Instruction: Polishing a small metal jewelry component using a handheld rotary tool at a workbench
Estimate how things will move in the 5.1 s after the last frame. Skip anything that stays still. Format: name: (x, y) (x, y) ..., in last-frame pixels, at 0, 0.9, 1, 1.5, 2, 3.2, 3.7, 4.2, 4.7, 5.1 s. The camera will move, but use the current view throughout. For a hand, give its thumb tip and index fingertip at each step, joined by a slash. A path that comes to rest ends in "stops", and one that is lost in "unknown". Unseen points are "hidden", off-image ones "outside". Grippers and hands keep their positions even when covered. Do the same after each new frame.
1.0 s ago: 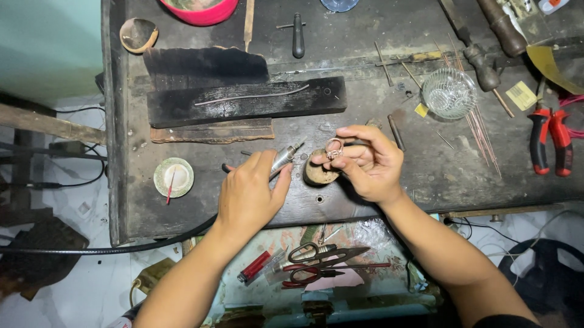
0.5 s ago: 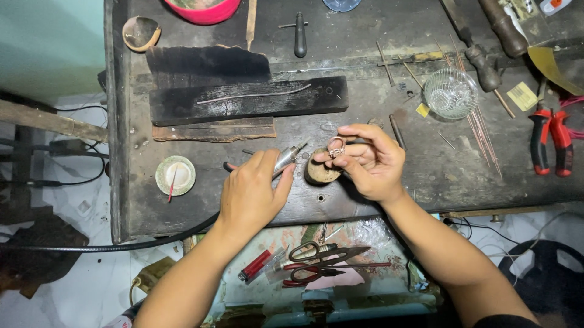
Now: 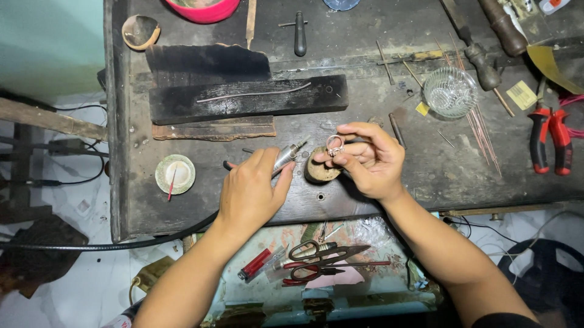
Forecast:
silver rotary tool handpiece: (284, 158) (283, 165) (284, 166) (293, 171) (290, 170) stops
small silver ring: (335, 146) (334, 137) (335, 135) (328, 141) (323, 147) stops
left hand: (292, 168)/(279, 161) (294, 171)/(283, 159) (296, 172)/(285, 160) (301, 178)/(288, 165) (299, 178)/(283, 164) (297, 180)/(279, 175) stops
right hand: (336, 154)/(341, 129) (349, 132)/(341, 111) (351, 132)/(340, 120) (326, 150)/(329, 129) (327, 151)/(324, 135) (322, 151)/(319, 136) stops

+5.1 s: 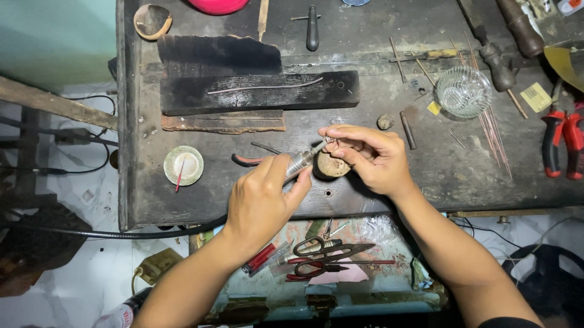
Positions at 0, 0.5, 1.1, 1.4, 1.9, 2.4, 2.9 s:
silver rotary tool handpiece: (297, 164) (282, 158) (294, 157) stops
small silver ring: (330, 143) (337, 139) (340, 141) (347, 137) (351, 135) stops
left hand: (305, 172)/(288, 170) (293, 164)/(276, 165) (303, 167)/(286, 166) stops
right hand: (333, 150)/(330, 133) (336, 151)/(343, 130) (335, 149)/(348, 134) (344, 145)/(359, 136) (349, 144)/(385, 125) (350, 142)/(368, 131) (347, 138)/(362, 132)

